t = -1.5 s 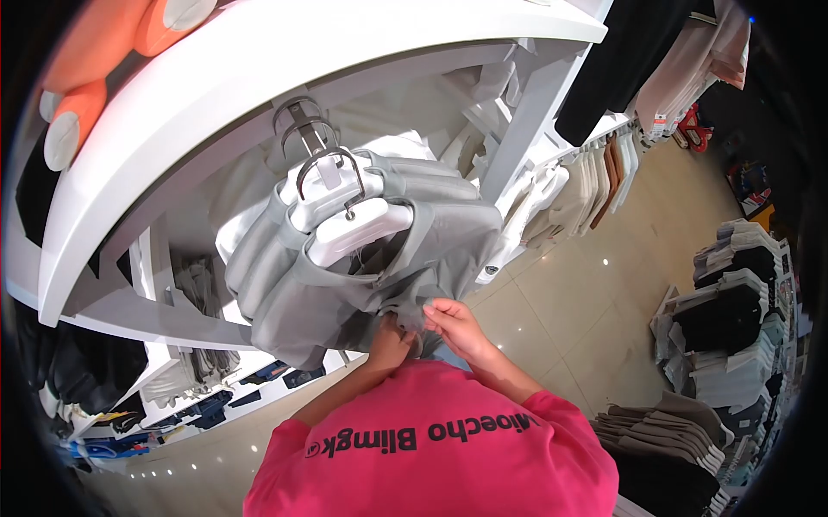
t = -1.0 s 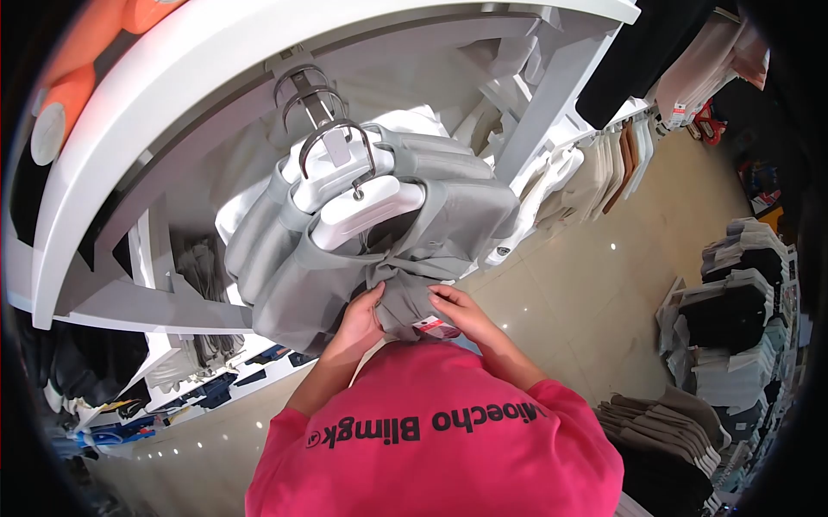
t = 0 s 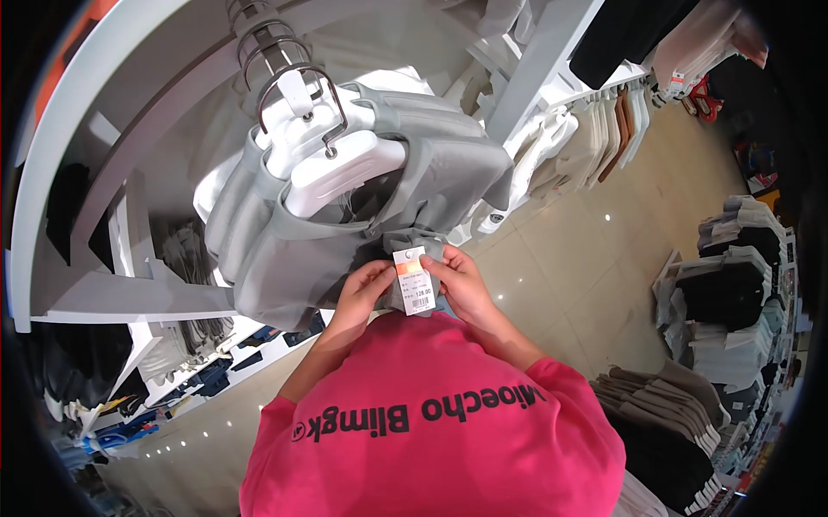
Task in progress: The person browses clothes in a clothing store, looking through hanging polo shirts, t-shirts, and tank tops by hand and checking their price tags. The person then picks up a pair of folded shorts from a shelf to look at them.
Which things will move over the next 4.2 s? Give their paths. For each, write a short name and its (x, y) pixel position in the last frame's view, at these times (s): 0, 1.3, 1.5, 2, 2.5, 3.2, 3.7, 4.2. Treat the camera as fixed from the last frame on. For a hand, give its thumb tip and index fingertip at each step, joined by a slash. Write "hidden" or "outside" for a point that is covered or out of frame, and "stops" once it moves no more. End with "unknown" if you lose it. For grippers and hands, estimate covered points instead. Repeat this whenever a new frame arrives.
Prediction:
light gray polo shirt on hanger: (371, 235) (372, 236) (372, 236) (371, 238) (374, 237) (344, 240) (343, 247) (338, 249)
left hand: (392, 273)/(399, 268) (401, 275)/(403, 272) (402, 277)/(403, 275) (402, 277)/(401, 277) (415, 288)/(410, 288) (364, 270)/(350, 232) (362, 274)/(352, 264) (356, 275)/(349, 262)
right hand: (426, 258)/(419, 255) (435, 267)/(427, 268) (438, 267)/(429, 263) (432, 282)/(417, 263) (440, 265)/(433, 256) (401, 237)/(382, 221) (360, 237)/(347, 222) (353, 244)/(347, 233)

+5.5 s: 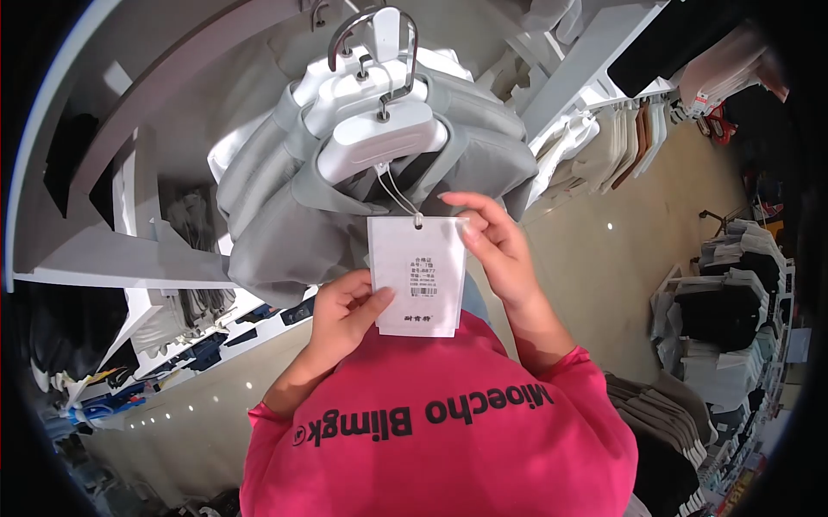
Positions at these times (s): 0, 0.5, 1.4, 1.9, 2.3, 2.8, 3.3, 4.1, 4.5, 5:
light gray polo shirt on hanger: (369, 220) (382, 213) (376, 207) (380, 209) (371, 202) (369, 205) (375, 206) (384, 217) stops
left hand: (389, 292)/(395, 283) (383, 303)/(391, 281) (453, 318)/(455, 298) (472, 301)/(466, 282) (457, 281)/(450, 260) (449, 272)/(446, 251) (473, 285)/(455, 242) (502, 284)/(482, 238) (509, 298)/(502, 264) (486, 313)/(483, 287)
right hand: (458, 230)/(446, 201) (453, 294)/(442, 282) (502, 281)/(487, 255) (521, 292)/(508, 234) (507, 283)/(497, 213) (505, 267)/(488, 239) (510, 259)/(494, 241) (523, 281)/(510, 210) (536, 225)/(480, 237) (502, 243)/(453, 241)

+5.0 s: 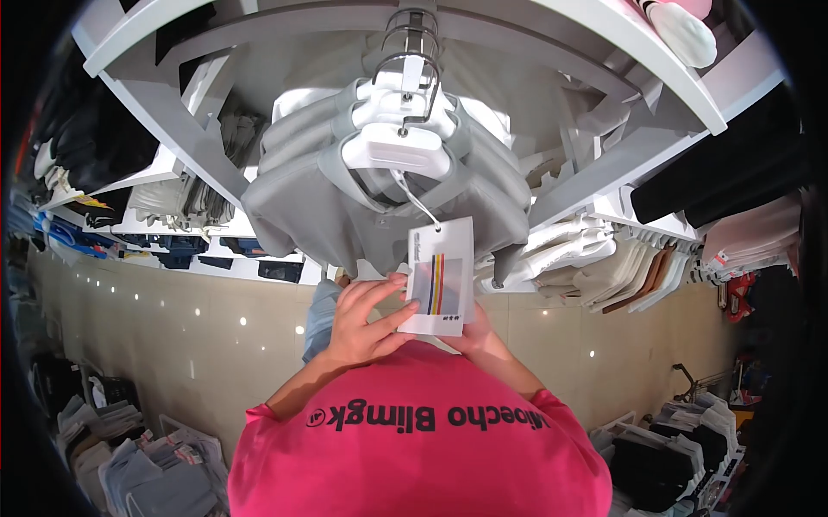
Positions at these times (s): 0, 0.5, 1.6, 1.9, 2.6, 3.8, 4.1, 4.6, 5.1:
light gray polo shirt on hanger: (382, 222) (381, 217) (379, 228) (379, 219) (405, 237) hidden hidden hidden hidden
left hand: (410, 331)/(416, 304) (388, 262)/(386, 221) (403, 279)/(400, 240) (342, 304)/(343, 270) (162, 367)/(166, 366) (82, 311)/(83, 315) (64, 309)/(66, 312) (52, 288)/(52, 290) (47, 263)/(48, 259)
right hand: (453, 282)/(416, 261) (456, 239)/(457, 235) (416, 228)/(414, 213) (393, 271)/(387, 246) (257, 335)/(270, 332) (84, 211)/(87, 200) (51, 245)/(50, 239) (37, 221)/(35, 211) (38, 225)/(37, 221)

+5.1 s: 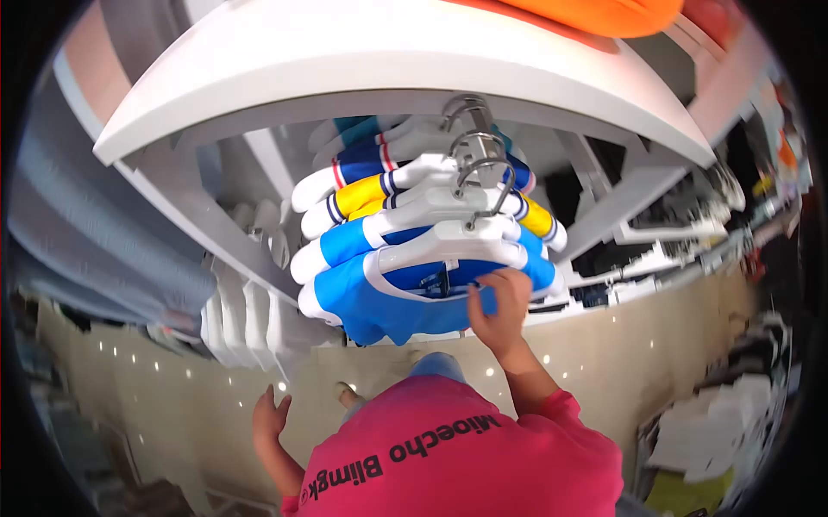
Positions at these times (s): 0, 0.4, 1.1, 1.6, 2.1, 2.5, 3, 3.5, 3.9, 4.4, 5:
blue tank top with white trim: (414, 308) (429, 296) (450, 315) stops
dark gray polo shirt on hanger: hidden hidden (143, 321) (143, 321) (143, 321) (148, 319) (130, 326) (125, 380) (106, 415) (96, 384) (81, 345)
left hand: (289, 399)/(268, 387) (240, 399)/(226, 380) (237, 440)/(226, 424) (187, 425)/(186, 430) (138, 385)/(140, 388) (128, 383)/(131, 388) (108, 379)/(110, 382) (110, 384)/(102, 362) (90, 371)/(83, 360) (80, 355)/(71, 341) (69, 342)/(71, 328)
right hand: (471, 290)/(482, 275) (452, 290)/(458, 288) (369, 398)/(373, 383) (366, 422)/(370, 425) (148, 344)/(151, 338) (139, 316)/(150, 305) (127, 318)/(133, 308) (131, 405)/(134, 387) (125, 449)/(123, 427) (117, 399)/(113, 382) (100, 354)/(97, 344)

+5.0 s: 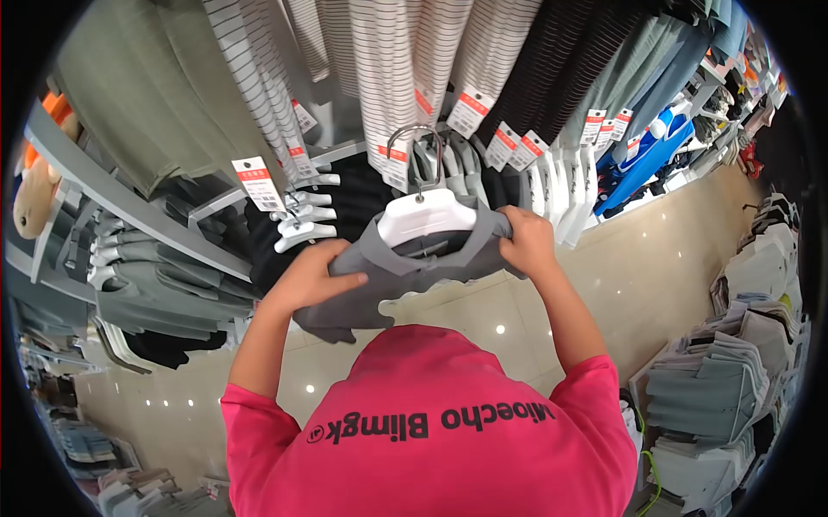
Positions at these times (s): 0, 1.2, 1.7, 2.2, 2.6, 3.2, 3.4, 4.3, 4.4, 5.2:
dark gray polo shirt on hanger: (408, 269) (357, 276) (366, 297) (408, 303) (442, 311) (448, 314) (451, 307) (437, 305) (432, 304) (399, 294)
left hand: (362, 282)/(352, 254) (318, 313)/(320, 293) (332, 337)/(332, 319) (385, 341)/(383, 326) (427, 358)/(421, 339) (448, 368)/(435, 344) (446, 364)/(434, 341) (432, 360)/(419, 338) (426, 359)/(413, 338) (387, 355)/(378, 334)
right hand: (507, 236)/(504, 218) (374, 305)/(374, 296) (365, 309)/(364, 303) (414, 324)/(407, 317) (457, 329)/(454, 325) (488, 263)/(479, 257) (500, 269)/(484, 261) (483, 263)/(472, 252) (476, 260)/(466, 250) (452, 240)/(424, 268)

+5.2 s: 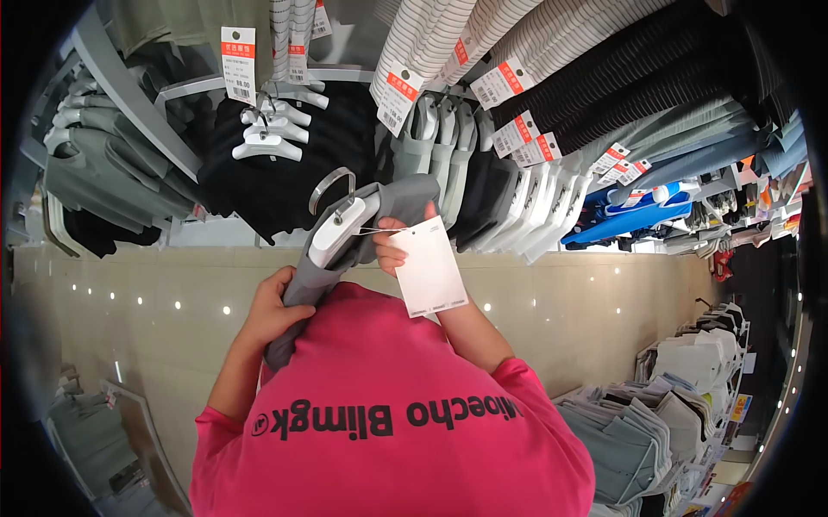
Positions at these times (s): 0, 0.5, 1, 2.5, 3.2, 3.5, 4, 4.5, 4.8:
dark gray polo shirt on hanger: (347, 246) (336, 255) (324, 255) (324, 247) (323, 245) (327, 248) (336, 249) stops
left hand: (311, 310)/(308, 282) (304, 318)/(303, 287) (300, 321)/(297, 295) (296, 312)/(290, 289) (295, 313)/(289, 289) (298, 313)/(294, 290) stops
right hand: (425, 208)/(384, 227) (410, 328)/(374, 288) (383, 267)/(368, 235) (326, 248)/(369, 216) (328, 260)/(367, 219) (338, 256)/(382, 221) (349, 262)/(394, 228) (344, 270)/(380, 235) (366, 268)/(387, 248)

